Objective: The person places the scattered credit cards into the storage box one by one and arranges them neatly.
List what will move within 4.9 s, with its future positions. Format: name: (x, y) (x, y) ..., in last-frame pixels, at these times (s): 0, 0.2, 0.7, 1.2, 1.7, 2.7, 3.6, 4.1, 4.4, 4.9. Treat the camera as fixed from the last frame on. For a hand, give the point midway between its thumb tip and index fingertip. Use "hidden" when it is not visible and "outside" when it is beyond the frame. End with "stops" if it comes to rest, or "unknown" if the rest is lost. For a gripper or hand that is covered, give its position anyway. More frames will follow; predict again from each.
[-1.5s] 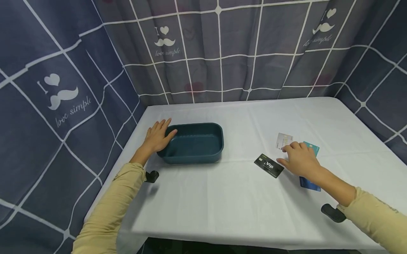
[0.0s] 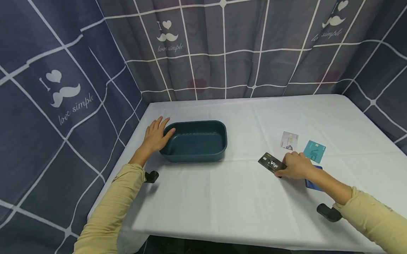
black VIP card: (273, 164) (272, 163) (271, 164) (271, 164) (269, 164) (271, 162) (275, 142) (268, 134) (261, 127) (243, 120)
right hand: (281, 172) (280, 171) (279, 170) (278, 170) (277, 169) (278, 166) (282, 147) (274, 139) (268, 132) (250, 123)

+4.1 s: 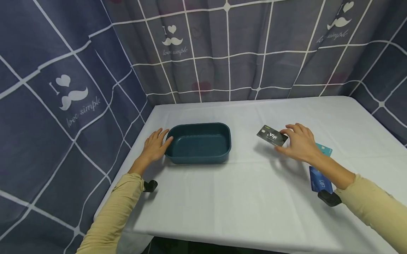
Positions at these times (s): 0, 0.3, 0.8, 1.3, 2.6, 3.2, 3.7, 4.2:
black VIP card: (272, 136) (265, 130) (247, 122) (231, 121) (198, 130) (190, 137) (186, 141) (184, 141)
right hand: (279, 141) (272, 134) (254, 125) (237, 124) (203, 133) (194, 138) (190, 141) (188, 142)

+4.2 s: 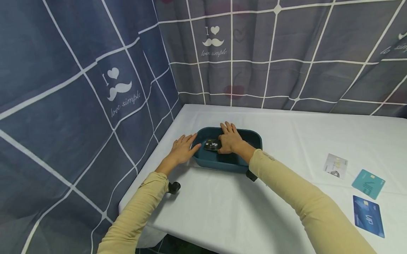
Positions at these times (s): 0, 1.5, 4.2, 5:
white card: (336, 166) (336, 166) hidden (338, 149)

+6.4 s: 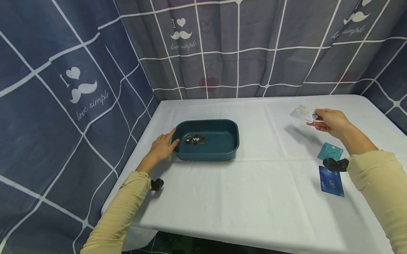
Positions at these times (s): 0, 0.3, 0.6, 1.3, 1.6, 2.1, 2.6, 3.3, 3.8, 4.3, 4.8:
white card: (304, 114) (301, 109) (295, 102) (280, 99) (274, 99) (263, 103) (262, 105) (260, 106) (253, 108) (252, 109) (247, 111)
right hand: (317, 109) (310, 105) (305, 97) (288, 94) (282, 95) (271, 98) (270, 100) (267, 101) (261, 103) (260, 104) (254, 105)

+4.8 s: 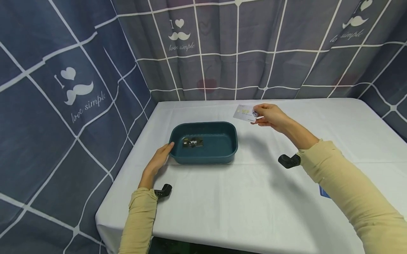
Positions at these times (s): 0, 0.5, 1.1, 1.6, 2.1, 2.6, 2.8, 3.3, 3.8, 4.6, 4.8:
white card: (245, 114) (239, 116) (222, 125) (209, 132) (201, 138) (198, 144) (197, 147) (193, 149) (191, 151) (192, 153) (194, 153)
right hand: (253, 108) (245, 111) (229, 119) (213, 126) (204, 132) (201, 139) (200, 142) (196, 145) (195, 147) stops

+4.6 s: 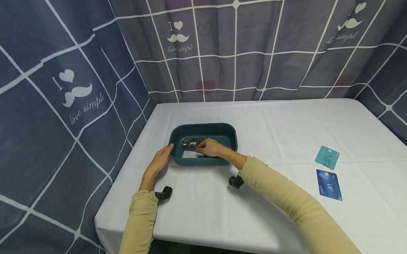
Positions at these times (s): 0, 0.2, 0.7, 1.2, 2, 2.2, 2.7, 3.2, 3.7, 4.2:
right hand: (194, 151) (194, 151) (196, 149) (205, 137) (225, 130) (231, 130) (247, 130) (264, 131) (277, 134) (290, 137)

